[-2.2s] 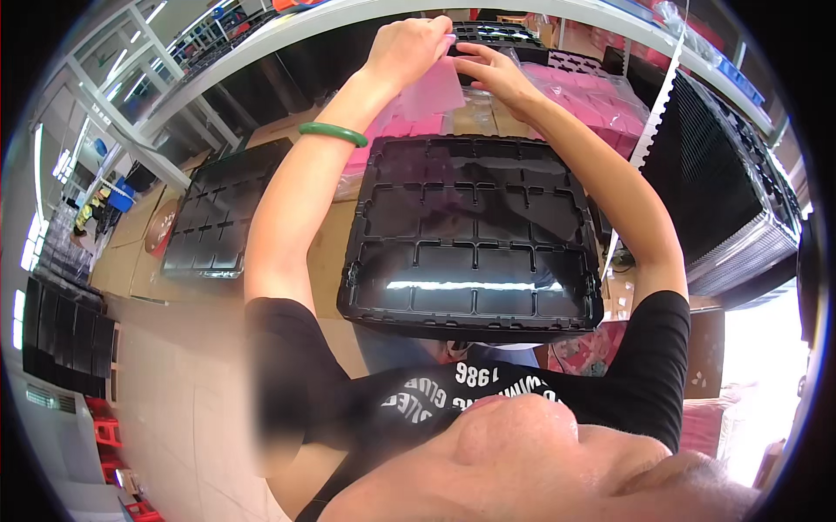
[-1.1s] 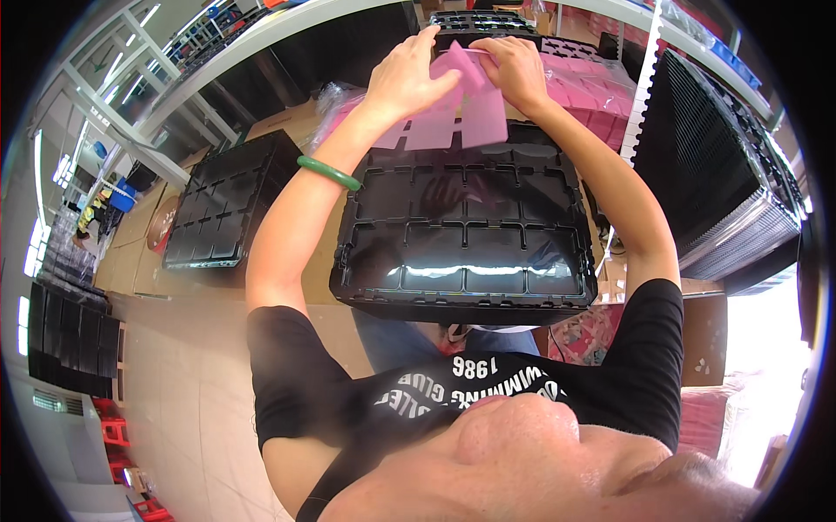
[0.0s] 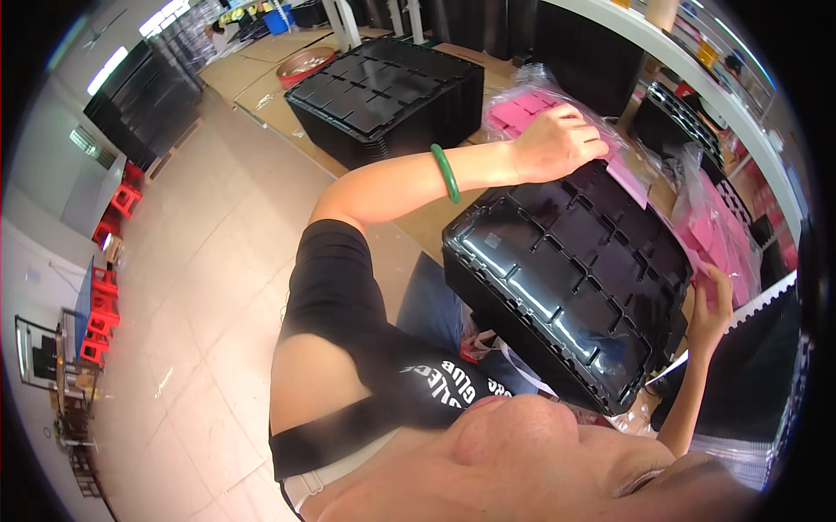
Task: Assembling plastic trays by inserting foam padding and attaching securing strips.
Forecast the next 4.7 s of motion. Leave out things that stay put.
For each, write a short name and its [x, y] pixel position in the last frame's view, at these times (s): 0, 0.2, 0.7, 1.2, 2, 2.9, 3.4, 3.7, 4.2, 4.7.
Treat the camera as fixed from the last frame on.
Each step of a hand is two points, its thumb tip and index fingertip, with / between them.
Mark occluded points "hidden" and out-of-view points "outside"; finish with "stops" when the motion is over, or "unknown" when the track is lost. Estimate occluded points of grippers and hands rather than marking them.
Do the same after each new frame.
pink slotted foam sheet: [640, 196] [617, 218] [599, 243] [604, 251] stops
left hand: [586, 156]/[597, 152] [540, 176]/[552, 174] [492, 221]/[513, 215] [496, 227]/[519, 223] [452, 236]/[494, 229] [449, 235]/[472, 244] [563, 149]/[561, 122] [563, 158]/[561, 135] [556, 137]/[563, 127] [453, 298]/[465, 259]
right hand: [702, 280]/[703, 269] [676, 306]/[676, 297] [649, 365]/[650, 350] [654, 379]/[656, 365] [629, 412]/[626, 390] [628, 378]/[624, 375] [667, 251]/[677, 238] [665, 246]/[671, 235] [679, 259]/[687, 245] [653, 400]/[612, 385]

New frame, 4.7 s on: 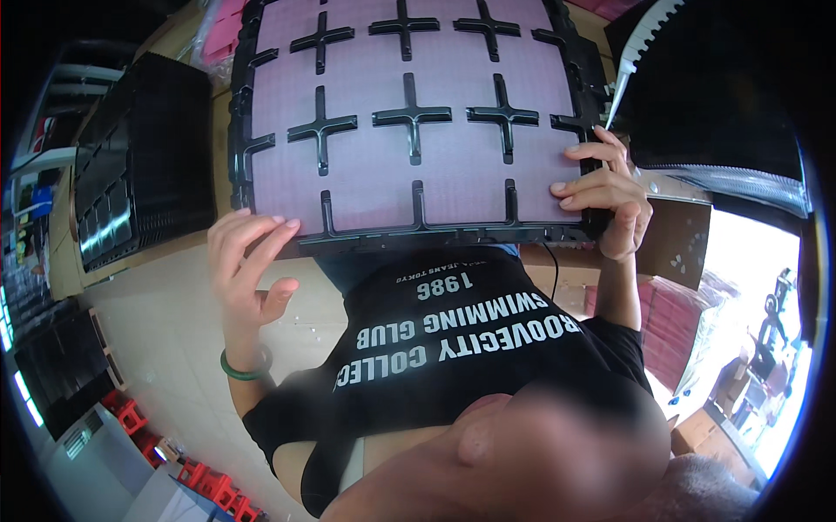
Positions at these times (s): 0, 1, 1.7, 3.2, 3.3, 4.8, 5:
black plastic tray: [410, 89] [412, 76] [101, 190] stops
long white notched adhesive strip: [637, 46] [637, 46] [637, 46] [698, 177] [710, 219] [698, 228] [698, 227]
left hand: [305, 296]/[288, 232] [192, 190]/[220, 165] unknown
right hand: [632, 215]/[566, 199] [672, 233]/[621, 151] [659, 232]/[624, 164] [602, 220]/[600, 203] [585, 249]/[584, 236] [567, 175]/[571, 171] [558, 194]/[560, 189]

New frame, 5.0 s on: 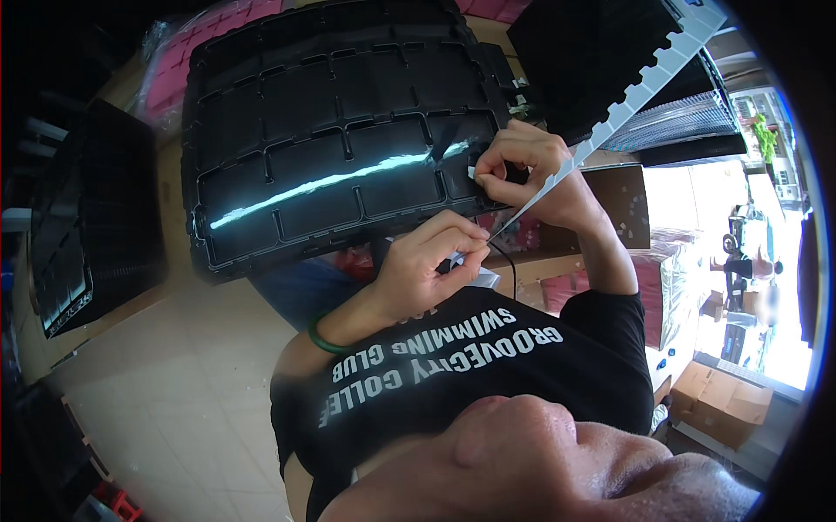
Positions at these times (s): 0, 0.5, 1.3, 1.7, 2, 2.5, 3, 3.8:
long white notched adhesive strip: [609, 125] [598, 123] [583, 125] [608, 102] [613, 107] [619, 108] [586, 121] [591, 79]
small white adhesive tab: hidden hidden [514, 102] [418, 17] [424, 15] [484, 30] hidden hidden
left hand: [480, 257]/[474, 251] [480, 246]/[479, 242] [463, 241]/[459, 240] [467, 245]/[465, 242] [472, 247]/[471, 242] [468, 249]/[466, 247] [469, 246]/[465, 242] [439, 247]/[433, 245]
right hand: [487, 177]/[488, 171] [583, 189]/[586, 180] [533, 119]/[530, 116] [417, 11]/[420, 7] [429, 13]/[434, 9] [485, 27]/[486, 27] [535, 200]/[525, 180] [259, 31]/[270, 21]

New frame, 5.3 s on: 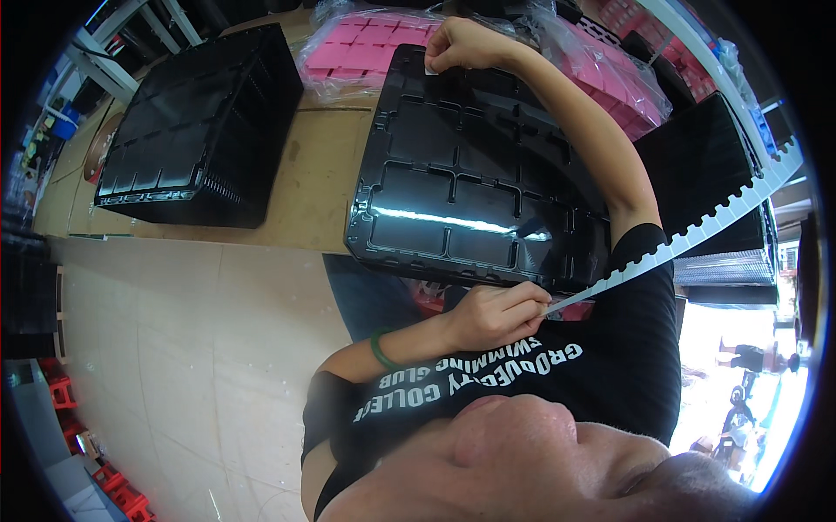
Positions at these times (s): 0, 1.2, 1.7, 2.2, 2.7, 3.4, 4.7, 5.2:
long white notched adhesive strip: [692, 235] [619, 188] [615, 218] [683, 259] [683, 237] [674, 224] [670, 218] [666, 215]
small white adhesive tab: hidden hidden [595, 279] [417, 215] [409, 218] [409, 221] [404, 217] [401, 218]
left hand: [539, 315]/[535, 311] [516, 318]/[518, 312] [515, 312]/[514, 309] [506, 344]/[506, 338] [505, 320]/[500, 316] [502, 307]/[497, 306] [506, 307]/[502, 305] [509, 306]/[505, 305]
right hand: [434, 65]/[437, 65] [571, 304]/[565, 281] [605, 287]/[600, 281] [431, 208]/[435, 202] [417, 210]/[420, 199] [422, 218]/[424, 214] [410, 209]/[417, 201] [413, 213]/[418, 202]

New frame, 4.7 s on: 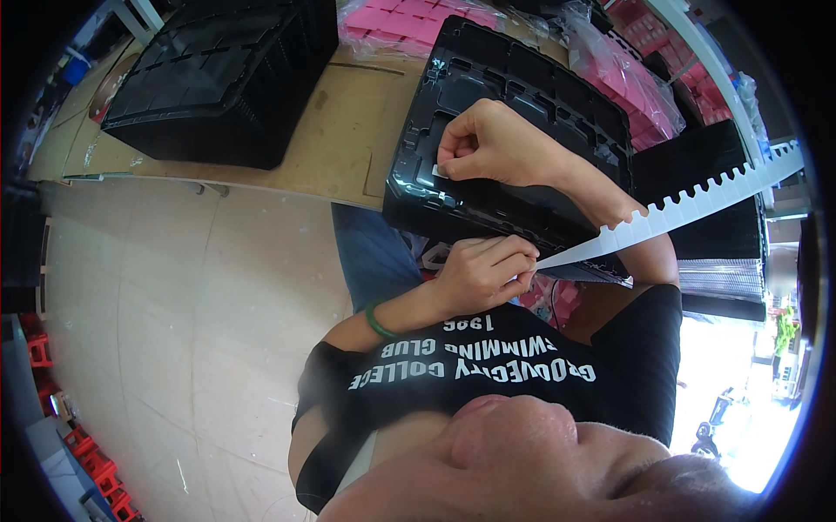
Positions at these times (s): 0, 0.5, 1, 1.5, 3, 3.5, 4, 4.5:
pink slotted foam sheet: hidden hidden hidden hidden [425, 18] [432, 14] [506, 1] [552, 30]
long white notched adhesive strip: [679, 211] [676, 208] [672, 213] [670, 221] [707, 151] stops
left hand: [525, 274]/[523, 270] [527, 274]/[525, 271] [531, 278]/[528, 276] [535, 288]/[532, 286] [390, 40]/[395, 36] outside outside outside
right hand: [448, 163]/[454, 157] [450, 167]/[455, 159] [448, 156]/[450, 152] [448, 162]/[454, 158] [656, 260]/[652, 253] [666, 215]/[662, 205] outside [566, 13]/outside

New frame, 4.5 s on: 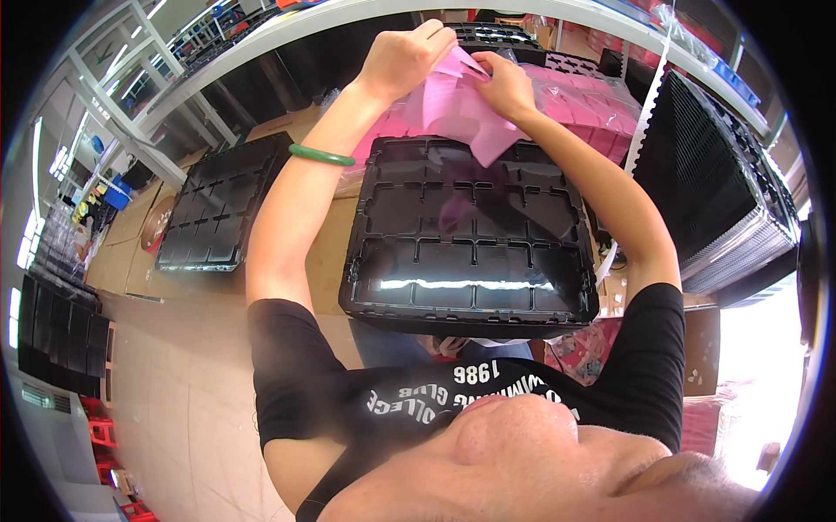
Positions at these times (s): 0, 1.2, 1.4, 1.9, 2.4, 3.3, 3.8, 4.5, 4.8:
pink slotted foam sheet: [457, 107] [466, 81] [494, 94] [485, 111] [482, 178] [472, 214] stops
left hand: [451, 46]/[443, 43] [403, 33]/[405, 25] [394, 65]/[418, 53] [398, 89]/[418, 77] [389, 213]/[413, 197] [353, 266]/[372, 249] [355, 289]/[373, 261] [395, 310]/[398, 297] [373, 307]/[379, 297]
right hand: [468, 79]/[473, 55] [569, 46]/[567, 40] [611, 100]/[601, 84] [597, 107]/[586, 93] [601, 230]/[593, 216] [587, 295]/[589, 285] [575, 310]/[581, 291] [565, 307]/[574, 287] [559, 318]/[570, 302]

